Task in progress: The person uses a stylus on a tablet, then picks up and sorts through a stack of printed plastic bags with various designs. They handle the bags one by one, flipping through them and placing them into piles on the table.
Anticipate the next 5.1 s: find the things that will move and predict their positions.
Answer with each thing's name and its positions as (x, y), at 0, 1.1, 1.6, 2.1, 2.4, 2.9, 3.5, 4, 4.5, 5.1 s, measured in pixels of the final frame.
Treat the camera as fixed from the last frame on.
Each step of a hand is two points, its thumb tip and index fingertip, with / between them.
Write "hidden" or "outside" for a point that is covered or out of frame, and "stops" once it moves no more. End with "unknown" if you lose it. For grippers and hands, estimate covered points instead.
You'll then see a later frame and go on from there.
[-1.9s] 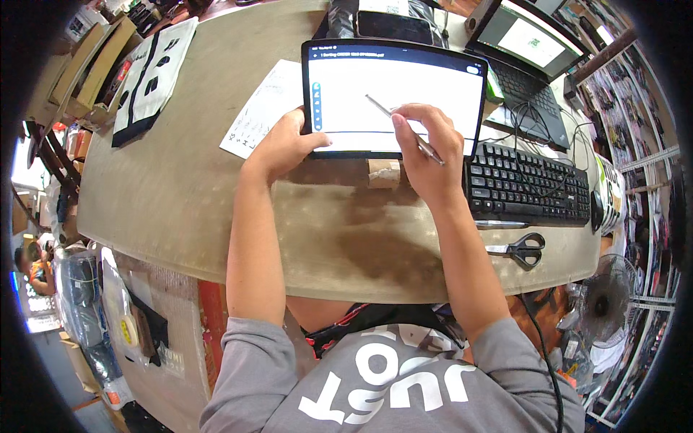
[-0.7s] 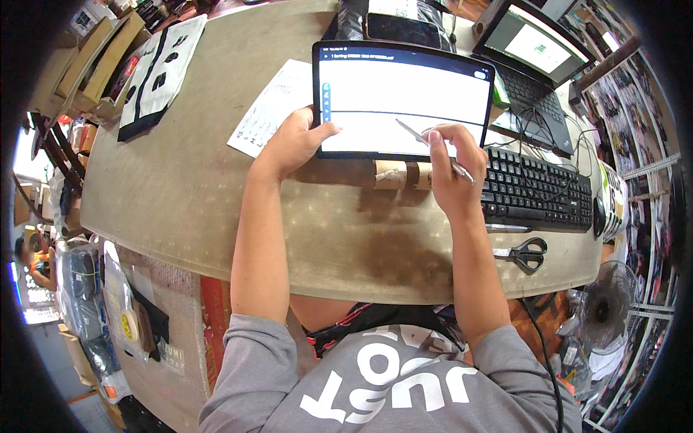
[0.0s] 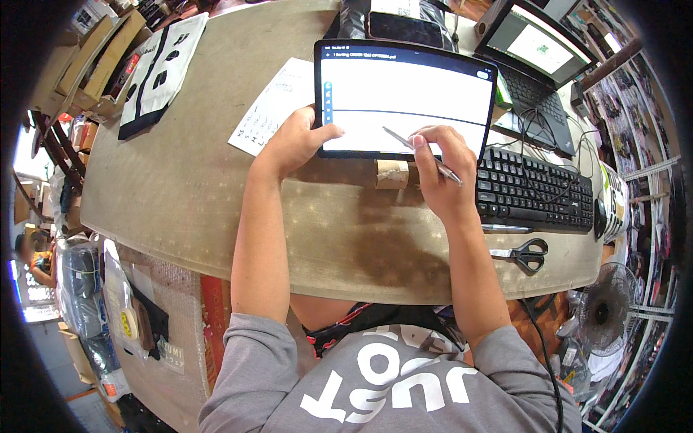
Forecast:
silver stylus: (422, 155) (432, 154) (435, 146) (431, 137) (430, 155) (429, 155) (417, 139) (417, 138) (434, 142) (419, 140)
left hand: (340, 130)/(333, 127) (341, 120)/(335, 125) (339, 126)/(333, 125) (342, 124)/(337, 124) (339, 130)/(333, 125) (340, 119)/(334, 126) (337, 102)/(335, 126) (338, 107)/(332, 127) (339, 119)/(335, 124) (337, 117)/(335, 123)
right hand: (415, 141)/(419, 143) (428, 138)/(430, 141) (435, 132)/(435, 136) (426, 128)/(427, 127) (425, 138)/(426, 142) (424, 139)/(425, 143) (411, 130)/(413, 127) (413, 128)/(416, 128) (431, 130)/(431, 132) (416, 130)/(417, 129)

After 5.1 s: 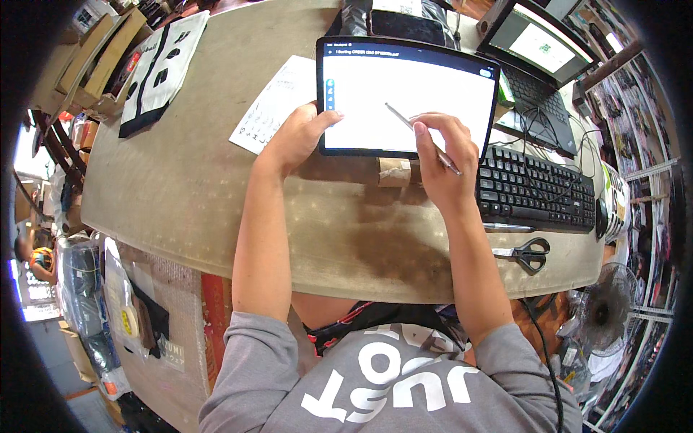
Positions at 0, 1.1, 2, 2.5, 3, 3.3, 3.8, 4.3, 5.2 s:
silver stylus: (423, 139) (432, 150) (438, 146) (415, 143) (429, 146) (432, 144) (427, 130) (426, 131) (437, 153)
left hand: (340, 114)/(338, 120) (342, 116)/(334, 122) (343, 116)/(337, 122) (345, 116)/(336, 125) (348, 119)/(336, 126) (344, 123)/(334, 125) (340, 132)/(334, 126) (341, 130)/(335, 125) (342, 110)/(335, 128)
right hand: (420, 128)/(421, 127) (431, 133)/(430, 137) (436, 130)/(437, 133) (408, 134)/(411, 131) (425, 132)/(426, 133) (430, 131)/(432, 133) (420, 120)/(423, 116) (420, 118)/(423, 116) (434, 134)/(434, 139)

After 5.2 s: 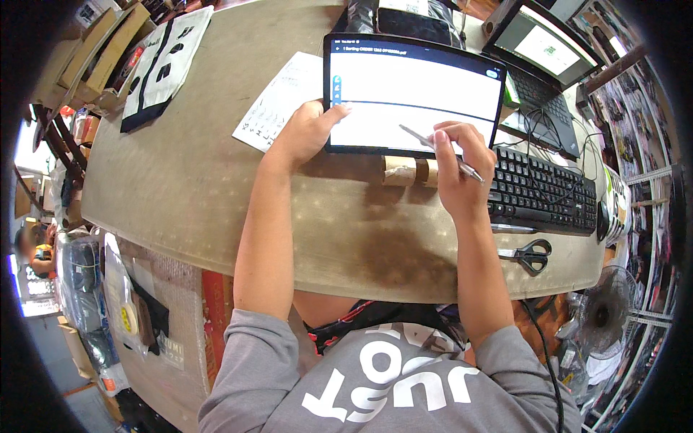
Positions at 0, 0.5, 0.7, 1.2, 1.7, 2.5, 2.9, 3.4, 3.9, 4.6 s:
silver stylus: (442, 153) (427, 145) (427, 147) (430, 151) (441, 140) (442, 147) (428, 127) (432, 135) (428, 142) (440, 145)
left hand: (346, 108)/(339, 126) (348, 105)/(340, 119) (351, 106)/(341, 120) (347, 127)/(338, 124) (345, 107)/(338, 117) (347, 111)/(342, 113) (348, 105)/(340, 115) (349, 105)/(341, 119) (349, 107)/(341, 114) (342, 122)/(337, 120)
right hand: (439, 133)/(439, 138) (424, 132)/(425, 136) (424, 134)/(428, 138) (427, 135)/(430, 140) (436, 127)/(439, 127) (439, 131)/(442, 136) (420, 119)/(424, 115) (428, 122)/(429, 121) (424, 129)/(425, 128) (435, 131)/(437, 132)

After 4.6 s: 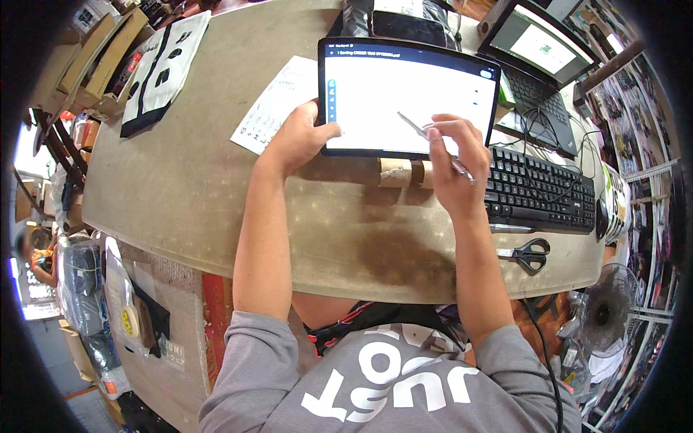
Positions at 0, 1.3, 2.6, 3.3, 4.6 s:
black tablet: (408, 99) (409, 98) (411, 102) (429, 108) (429, 108)
silver stylus: (435, 146) (430, 143) (518, 98) hidden (581, 266)
left hand: (338, 125)/(334, 123) (341, 109)/(336, 104) (328, 85)/(331, 100) (300, 88)/(313, 97) unknown
right hand: (430, 133)/(432, 133) (424, 130)/(427, 129) (508, 90)/(507, 86) unknown

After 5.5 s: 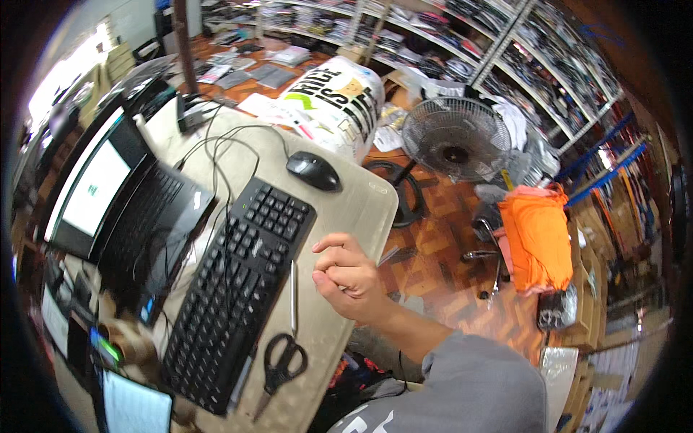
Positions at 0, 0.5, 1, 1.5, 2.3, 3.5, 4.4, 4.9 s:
stack of printed plastic bags with "RICE IS LIFE" design: (330, 106) (330, 106) (330, 106) (330, 106) (330, 106) (323, 94) (328, 86) (347, 115)
left hand: outside/(189, 419) outside/(219, 397) (471, 287)/(455, 276) (423, 212)/(412, 214) (391, 173)/(379, 180) (348, 105)/(330, 110) (363, 70)/(340, 74) unknown
right hand: (313, 276)/(331, 286) (435, 171)/(433, 166) (528, 173)/(528, 171) (510, 113)/(511, 116) (459, 113)/(461, 113) (363, 88)/(365, 88) (373, 87)/(371, 88) (372, 93)/(375, 82)

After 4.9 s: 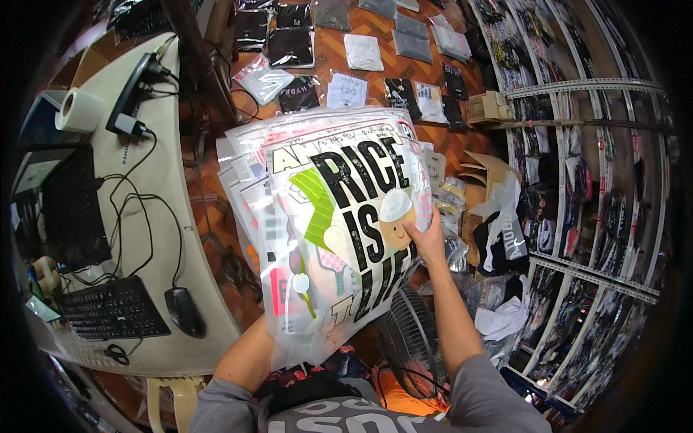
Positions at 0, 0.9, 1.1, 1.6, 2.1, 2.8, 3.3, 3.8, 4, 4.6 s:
stack of printed plastic bags with "RICE IS LIFE" design: (341, 222) (500, 302) outside hidden hidden hidden hidden (37, 292) (37, 293) hidden
right hand: (404, 225)/(434, 207) (611, 397)/(649, 299) unknown

